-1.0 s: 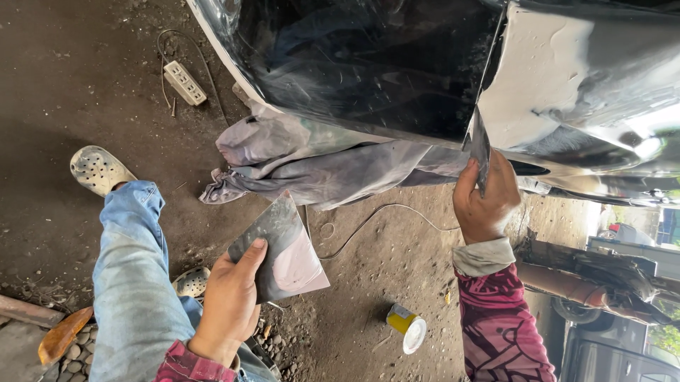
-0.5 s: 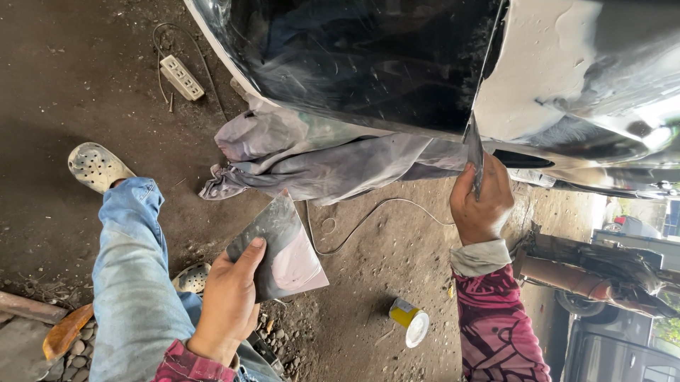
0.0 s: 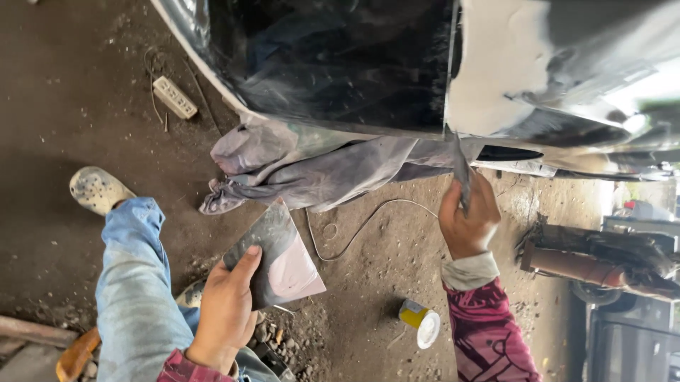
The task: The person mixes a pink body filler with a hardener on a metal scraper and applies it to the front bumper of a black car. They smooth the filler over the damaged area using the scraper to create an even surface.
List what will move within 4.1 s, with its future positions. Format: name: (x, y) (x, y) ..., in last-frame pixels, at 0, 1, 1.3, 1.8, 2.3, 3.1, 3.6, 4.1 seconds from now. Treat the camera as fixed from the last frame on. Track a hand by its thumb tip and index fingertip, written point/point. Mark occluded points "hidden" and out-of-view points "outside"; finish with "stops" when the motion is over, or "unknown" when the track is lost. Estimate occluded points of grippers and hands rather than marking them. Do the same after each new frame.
wide metal scraper with pink filler: (275, 258) (267, 244) (269, 246) (264, 244) stops
small metal putty spreader: (461, 170) (434, 152) (442, 137) (441, 126) (441, 155) (435, 124) (436, 128) (438, 130)
left hand: (251, 248)/(262, 243) (244, 229)/(254, 224) (248, 230)/(256, 226) (239, 230)/(250, 225) stops
right hand: (458, 183)/(463, 168) (433, 175)/(444, 154) (446, 155)/(456, 132) (438, 149)/(453, 120) (442, 173)/(451, 155) (436, 148)/(448, 124) (436, 145)/(447, 120) (438, 149)/(449, 126)

